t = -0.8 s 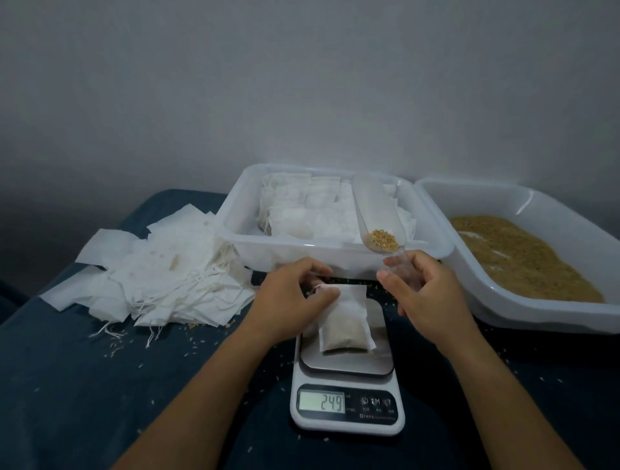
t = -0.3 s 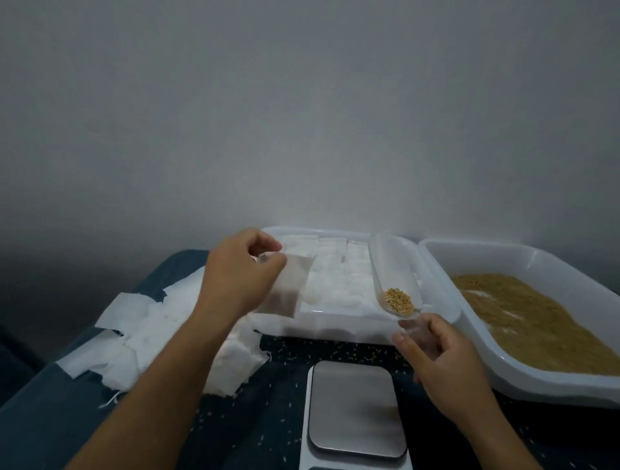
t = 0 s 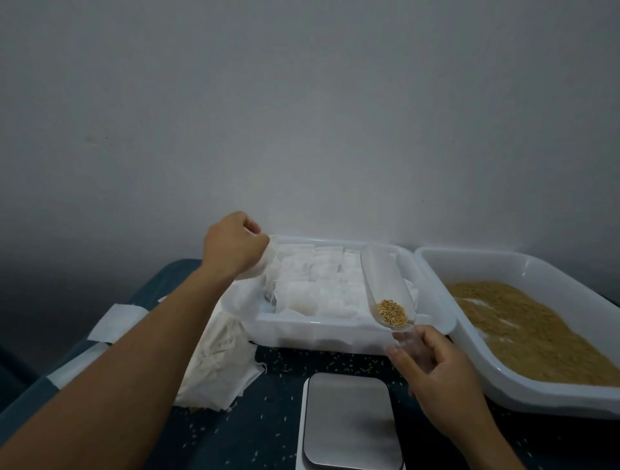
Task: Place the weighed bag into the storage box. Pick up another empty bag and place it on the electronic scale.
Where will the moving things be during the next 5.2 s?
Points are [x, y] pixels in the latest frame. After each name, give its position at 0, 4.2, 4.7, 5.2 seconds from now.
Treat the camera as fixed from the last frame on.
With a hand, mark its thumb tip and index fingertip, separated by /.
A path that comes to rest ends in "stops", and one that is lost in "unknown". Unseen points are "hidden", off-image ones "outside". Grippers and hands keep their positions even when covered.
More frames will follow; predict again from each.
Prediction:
clear plastic scoop: [389, 300] hidden hidden [486, 333]
white drawstring bag: hidden [197, 354] [218, 333] [277, 320]
right hand: [389, 346]/[393, 334] [200, 337]/[200, 346] [217, 307]/[224, 331] [297, 295]/[277, 309]

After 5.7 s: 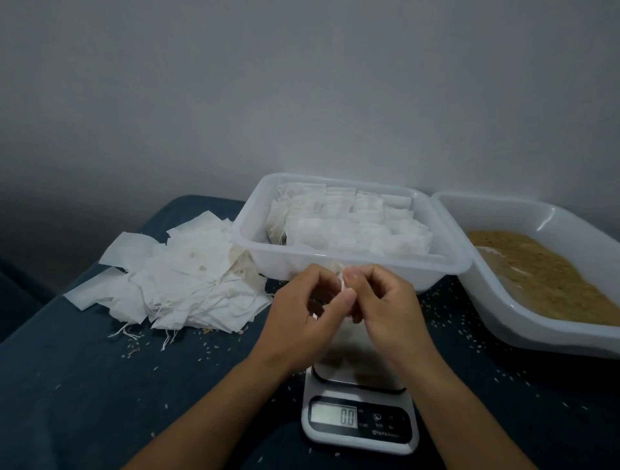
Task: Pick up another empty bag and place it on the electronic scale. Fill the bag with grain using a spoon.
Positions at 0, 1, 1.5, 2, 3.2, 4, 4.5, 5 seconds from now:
clear plastic scoop: [502, 273] [502, 273] [502, 273] hidden [541, 273] [486, 240] [504, 191] [418, 259]
white drawstring bag: [340, 281] [331, 288] [349, 297] [372, 296] [353, 292] [355, 286] [339, 277] [328, 274]
left hand: [351, 290]/[344, 296] [324, 277]/[321, 287] [364, 327]/[383, 310] [390, 312]/[396, 291] [375, 291]/[375, 283] [374, 298]/[370, 281] [358, 282]/[356, 272] [348, 275]/[346, 270]
right hand: [347, 270]/[341, 290] [334, 310]/[328, 286] [359, 300]/[343, 302] [426, 251]/[410, 249] [566, 283]/[597, 274] [487, 253]/[493, 262] [518, 215]/[533, 248] [470, 284]/[459, 267]

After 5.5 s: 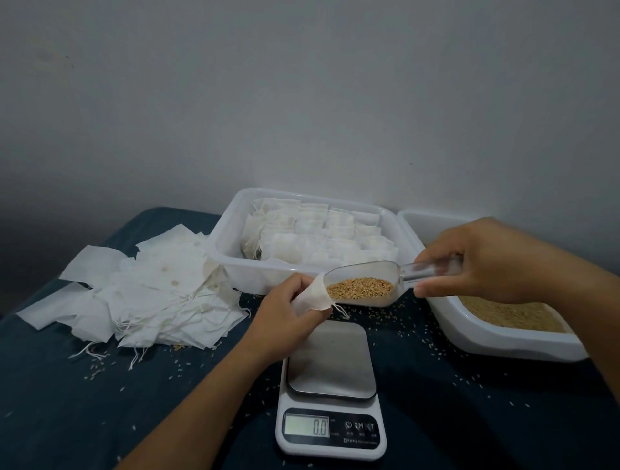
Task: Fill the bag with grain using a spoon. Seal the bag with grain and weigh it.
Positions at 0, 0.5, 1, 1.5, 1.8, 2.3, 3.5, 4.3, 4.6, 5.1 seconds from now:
clear plastic scoop: [378, 282] [377, 282] [377, 280] [382, 281] [389, 282] [346, 237] [356, 246] [332, 273] [336, 270] [353, 256]
white drawstring bag: [311, 298] [313, 301] [313, 301] [311, 300] [310, 297] [306, 314] [335, 302] [331, 339] stops
left hand: [330, 307]/[323, 297] [334, 310]/[325, 300] [333, 309]/[325, 300] [331, 308]/[323, 299] [331, 301]/[325, 295] [330, 303]/[344, 301] [336, 303]/[336, 298] [323, 327]/[326, 310] [320, 320]/[320, 303] [277, 287]/[276, 286]
right hand: [420, 293]/[409, 269] [412, 289]/[408, 269] [413, 284]/[408, 263] [427, 289]/[416, 269] [434, 295]/[426, 280] [346, 304]/[361, 297] [346, 296]/[363, 298] [341, 334]/[358, 326] [343, 324]/[357, 308] [364, 291]/[371, 291]

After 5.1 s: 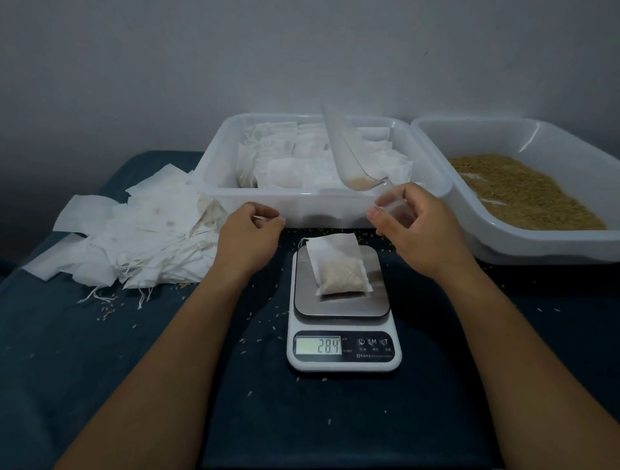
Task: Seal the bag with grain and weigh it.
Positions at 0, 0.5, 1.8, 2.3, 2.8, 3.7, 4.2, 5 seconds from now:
clear plastic scoop: [355, 165] [354, 166] [503, 198] stops
white drawstring bag: [338, 266] [338, 266] [348, 240] [360, 198] [415, 142] [483, 133] [481, 134] [475, 133]
left hand: [278, 217]/[276, 215] [288, 218]/[286, 224] [338, 219]/[333, 222] [354, 208]/[335, 184] [409, 157]/[404, 155] [477, 143]/[474, 136] [475, 145]/[470, 138] [472, 151]/[466, 142]
right hand: [371, 207]/[380, 207] [372, 205]/[382, 193] [433, 130]/[436, 116] [356, 179]/[362, 180] [446, 126]/[450, 126] [509, 137]/[505, 141] [507, 137]/[505, 140] [504, 127]/[501, 133]

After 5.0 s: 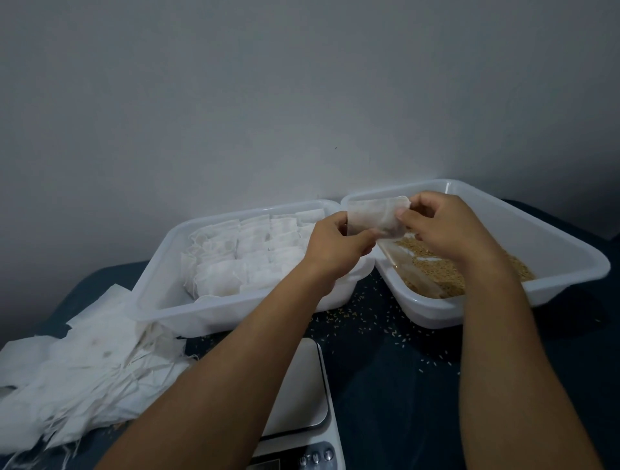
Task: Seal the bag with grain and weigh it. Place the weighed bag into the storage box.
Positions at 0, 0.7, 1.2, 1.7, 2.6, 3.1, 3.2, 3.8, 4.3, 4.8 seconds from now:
white drawstring bag: [377, 217] [365, 225] [270, 297] [271, 331] [280, 362] [280, 362] [280, 362] [280, 362] [278, 362] [249, 330]
left hand: [377, 234]/[371, 226] [365, 253]/[359, 240] [267, 293]/[275, 295] [248, 329]/[243, 344] [242, 338]/[239, 335] [228, 342]/[229, 339] [230, 342]/[230, 342] [232, 344]/[232, 344] [224, 323]/[225, 323] [268, 356]/[267, 327]
right hand: [397, 209]/[396, 215] [375, 194]/[374, 196] [264, 273]/[257, 256] [278, 323]/[286, 329] [300, 321]/[300, 305] [321, 318]/[312, 321] [316, 317]/[310, 321] [302, 308]/[301, 322] [284, 330]/[288, 338] [248, 302]/[253, 309]

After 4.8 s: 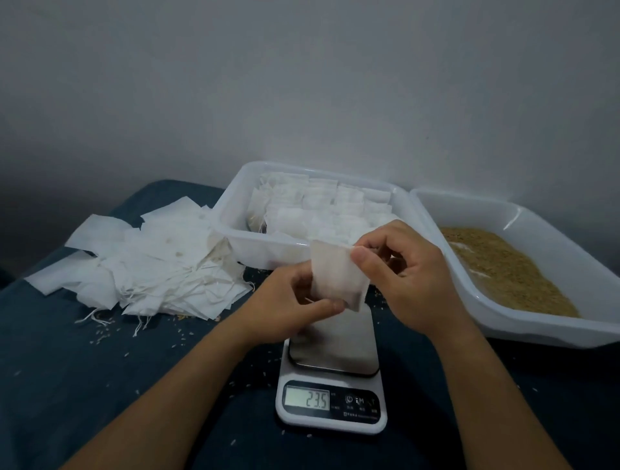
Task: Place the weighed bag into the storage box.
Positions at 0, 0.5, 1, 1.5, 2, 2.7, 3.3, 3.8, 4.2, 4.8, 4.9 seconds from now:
clear plastic scoop: hidden hidden hidden hidden [468, 265] [387, 237] [379, 239] stops
white drawstring bag: [338, 274] [325, 271] [325, 274] [323, 274] [317, 272] [303, 263] [305, 267] stops
left hand: [339, 303]/[344, 278] [338, 283]/[312, 290] [340, 295]/[332, 282] [329, 288]/[315, 289] [324, 286]/[317, 284] [305, 275]/[308, 272] [306, 278]/[306, 283] stops
right hand: [358, 248]/[357, 256] [350, 266]/[355, 263] [344, 267]/[340, 268] [428, 221]/[430, 203] [467, 270]/[479, 286] [434, 264]/[422, 241] [435, 255]/[417, 227] [442, 243]/[415, 222] [434, 250]/[413, 223] stops

